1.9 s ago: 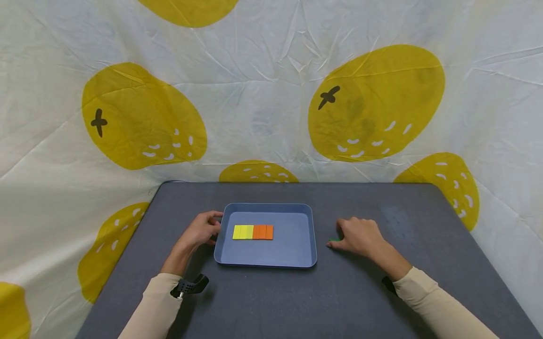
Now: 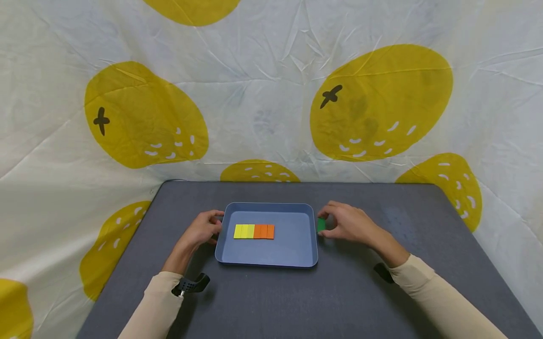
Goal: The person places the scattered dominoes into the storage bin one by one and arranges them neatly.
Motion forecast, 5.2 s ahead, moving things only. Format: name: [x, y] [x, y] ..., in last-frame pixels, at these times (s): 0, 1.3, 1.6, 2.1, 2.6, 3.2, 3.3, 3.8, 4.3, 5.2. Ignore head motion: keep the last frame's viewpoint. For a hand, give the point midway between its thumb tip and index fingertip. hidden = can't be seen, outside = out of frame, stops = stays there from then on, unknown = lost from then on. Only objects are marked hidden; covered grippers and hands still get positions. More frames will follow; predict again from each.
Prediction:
green domino: [321, 225] [292, 225] [288, 226] [281, 229] [277, 230] stops
right hand: [325, 228] [295, 229] [291, 230] [284, 233] [280, 234] [277, 233] [278, 232] [289, 228] [309, 223] [347, 227]

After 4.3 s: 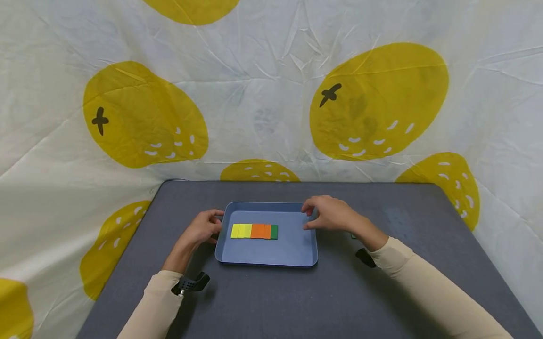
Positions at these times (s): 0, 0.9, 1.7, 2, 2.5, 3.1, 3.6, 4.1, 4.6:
green domino: [355, 236] [355, 236] [351, 231] [353, 229] [353, 229] [343, 228] [335, 223] [320, 220] [306, 220]
right hand: [309, 222] [347, 227] [352, 233] [352, 231] [357, 232] [348, 229] [339, 224] [324, 222] [310, 223]

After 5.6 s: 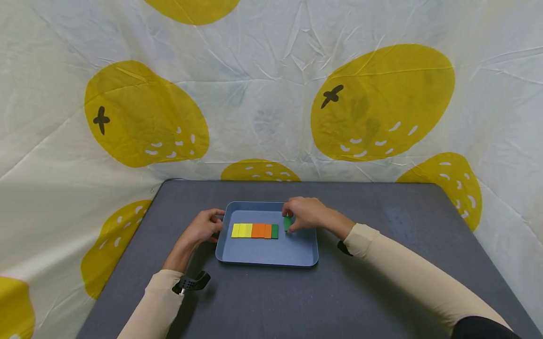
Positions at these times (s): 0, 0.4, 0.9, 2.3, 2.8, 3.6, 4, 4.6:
right hand: [291, 226] [288, 231] [286, 234] [323, 217] [344, 221] [376, 235] [384, 240] [381, 239]

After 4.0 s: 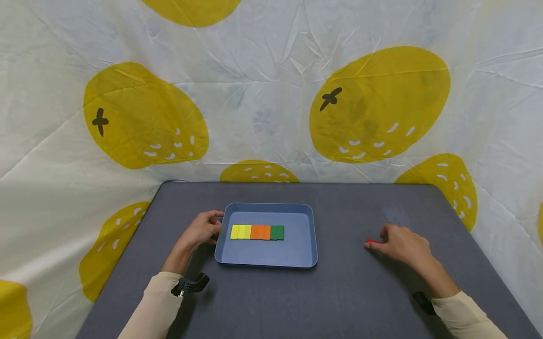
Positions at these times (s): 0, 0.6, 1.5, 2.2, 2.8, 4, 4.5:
red domino: [373, 242] [371, 242] [365, 238] [339, 228] [312, 224] [291, 229] [287, 231]
right hand: [381, 243] [379, 242] [370, 243] [344, 231] [316, 226] [296, 231] [293, 235]

